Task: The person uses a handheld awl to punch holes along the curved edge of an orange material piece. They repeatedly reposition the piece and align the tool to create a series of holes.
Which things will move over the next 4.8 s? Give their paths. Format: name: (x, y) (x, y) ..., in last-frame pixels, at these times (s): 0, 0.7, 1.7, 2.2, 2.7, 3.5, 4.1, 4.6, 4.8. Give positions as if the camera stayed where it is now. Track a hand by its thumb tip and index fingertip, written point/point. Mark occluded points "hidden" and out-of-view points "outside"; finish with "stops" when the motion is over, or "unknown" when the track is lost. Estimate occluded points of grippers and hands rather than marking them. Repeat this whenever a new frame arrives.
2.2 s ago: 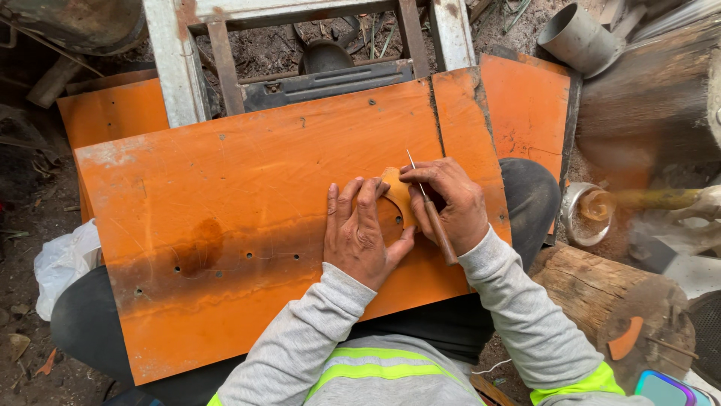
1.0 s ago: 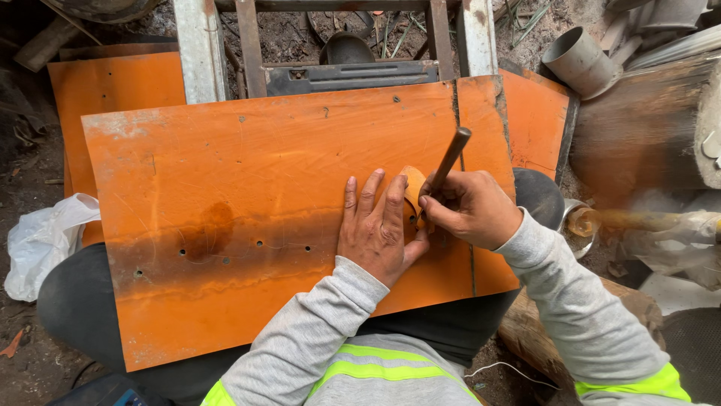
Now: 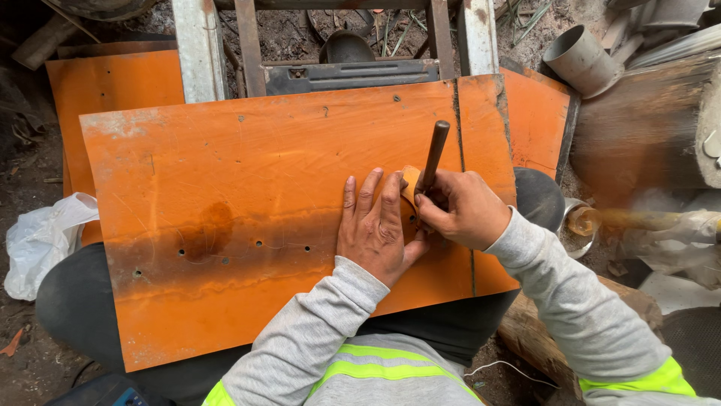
wooden-handled awl: (433, 161) (422, 180) (483, 278) (479, 278) (516, 257) (548, 225) (538, 241) (487, 242) (485, 232)
small curved orange template piece: (412, 187) (405, 187) (423, 196) (424, 194) (420, 192) (343, 215) (195, 210) (454, 189) (455, 183)
left hand: (424, 233)/(397, 174) (420, 235)/(394, 176) (420, 223)/(419, 193) (421, 224)/(418, 191) (428, 228)/(416, 189) (328, 234)/(320, 200) (193, 224)/(189, 212) (439, 195)/(435, 179) (410, 170)/(424, 154)
right hand: (418, 201)/(416, 198) (409, 196)/(403, 184) (454, 256)/(450, 248) (449, 251)/(450, 246) (490, 242)/(478, 233) (532, 197)/(528, 187) (521, 213)/(512, 201) (455, 232)/(471, 206) (457, 220)/(468, 198)

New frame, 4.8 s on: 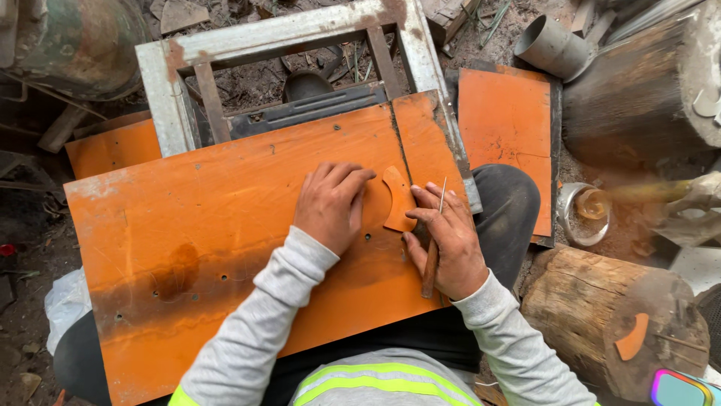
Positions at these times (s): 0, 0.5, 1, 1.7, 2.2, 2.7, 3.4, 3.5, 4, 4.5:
wooden-handled awl: (434, 242) (469, 235) (438, 239) (436, 237) (437, 238) (480, 228) (482, 228) (482, 229) (451, 232) (435, 239)
left hand: (356, 193)/(367, 176) (358, 195)/(381, 173) (358, 195)/(379, 173) (345, 187)/(370, 165) (355, 190)/(372, 171) (356, 195)/(374, 177) (372, 195)/(368, 183) (374, 194)/(367, 184) (370, 189)/(367, 181) (340, 185)/(354, 171)
right hand: (408, 235)/(411, 213) (451, 211)/(440, 198) (410, 230)/(415, 206) (411, 229)/(413, 211) (410, 229)/(414, 211) (448, 211)/(447, 196) (453, 210)/(454, 197) (453, 209)/(453, 196) (423, 217)/(427, 198) (403, 232)/(411, 208)

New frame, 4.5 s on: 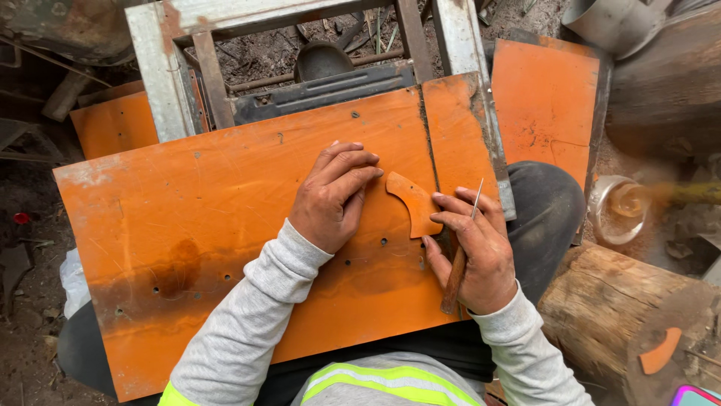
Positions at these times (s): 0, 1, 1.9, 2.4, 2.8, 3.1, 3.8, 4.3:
left hand: (360, 185)/(376, 172) (365, 201)/(386, 182) (367, 200)/(387, 181) (348, 182)/(369, 162) (366, 201)/(385, 187) stops

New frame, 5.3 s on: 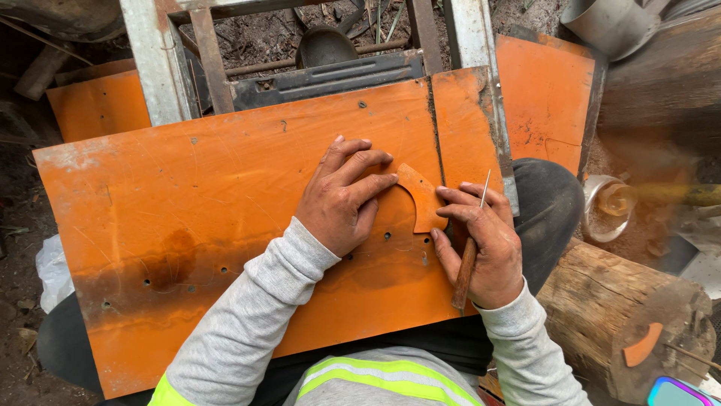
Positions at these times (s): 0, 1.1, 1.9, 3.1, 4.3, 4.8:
wooden-handled awl: (471, 245) (465, 247) (481, 157) (501, 230) (490, 295) (475, 275)
left hand: (371, 194)/(390, 178) (377, 216)/(403, 186) (417, 234)/(420, 207) (419, 226)/(418, 203) (409, 216)/(412, 205) (414, 217)/(412, 208)
right hand: (435, 231)/(443, 212) (435, 235)/(437, 216) (446, 154)/(436, 151) (475, 210)/(463, 209) (464, 267)/(451, 260) (448, 254)/(437, 248)

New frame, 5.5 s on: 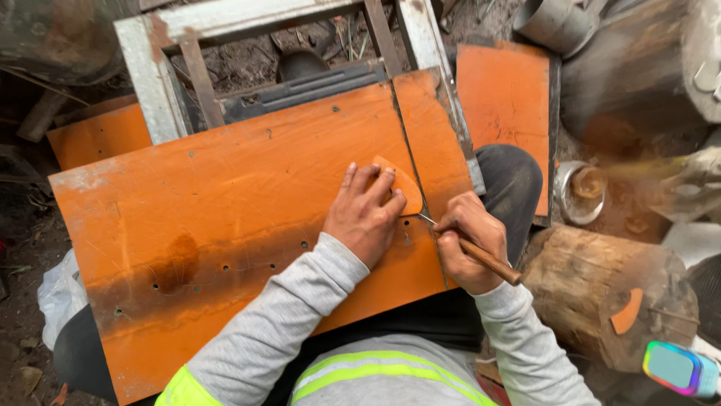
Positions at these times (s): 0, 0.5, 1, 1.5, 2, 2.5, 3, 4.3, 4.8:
wooden-handled awl: (471, 250) (457, 122) (372, 116) (378, 110) (401, 103) (438, 92) (409, 158) (394, 160) (382, 171)
small curved orange template piece: (403, 186) (389, 181) (387, 184) (388, 181) (389, 182) (396, 191) (390, 189) stops
left hand: (393, 210)/(396, 194) (409, 214)/(398, 184) (415, 214)/(404, 191) (415, 217)/(404, 199) (411, 216)/(403, 207) (397, 217)/(381, 171) (397, 220)/(372, 169) (403, 224)/(367, 166) (401, 222)/(359, 164)
right hand: (451, 230)/(445, 230) (422, 139)/(419, 142) (357, 146)/(367, 146) (361, 138)/(370, 140) (382, 128)/(390, 135) (407, 113)/(408, 115) (395, 190)/(397, 185) (385, 183)/(382, 171) (374, 182)/(368, 173)

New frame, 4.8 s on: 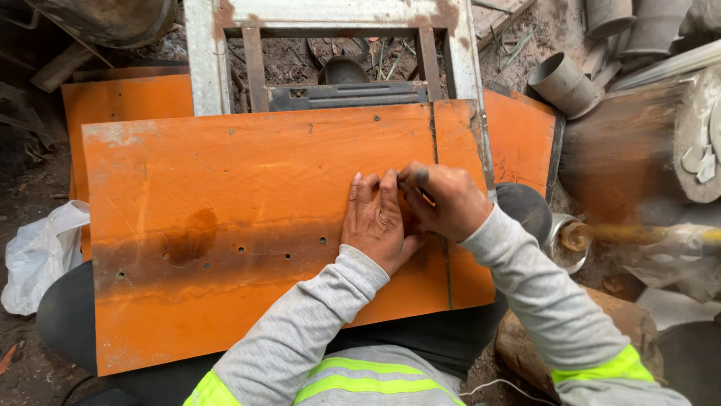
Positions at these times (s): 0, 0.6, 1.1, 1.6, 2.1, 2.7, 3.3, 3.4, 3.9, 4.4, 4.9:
wooden-handled awl: (418, 180) (448, 228) (446, 240) (521, 254) (430, 324) (411, 312) (433, 317) (443, 305) (393, 304) (326, 294) (324, 295)
small curved orange template piece: (412, 198) (419, 195) (422, 196) (390, 235) (311, 264) (303, 267) (300, 271) (288, 282) (123, 322) (106, 317) (119, 269)
large stained orange sheet with holes: (290, 226) (290, 226) (290, 226) (290, 226) (290, 226) (290, 226) (324, 193) (337, 191) (344, 197) (318, 203) (319, 203)
left hand: (421, 233)/(393, 170) (419, 233)/(399, 171) (421, 226)/(401, 168) (398, 255)/(383, 213) (319, 277)/(297, 246) (316, 281)/(291, 248) (307, 287)/(284, 260) (293, 296)/(273, 276) (161, 297)/(123, 308) (113, 310)/(96, 283) (124, 279)/(114, 261)
right hand: (407, 189)/(404, 179) (421, 210)/(420, 200) (425, 221)/(427, 218) (502, 224)/(497, 217) (411, 298)/(411, 288) (396, 312)/(402, 302) (421, 295)/(422, 275) (429, 278)/(435, 265) (371, 271)/(370, 264) (312, 266)/(313, 258) (311, 268)/(311, 263)

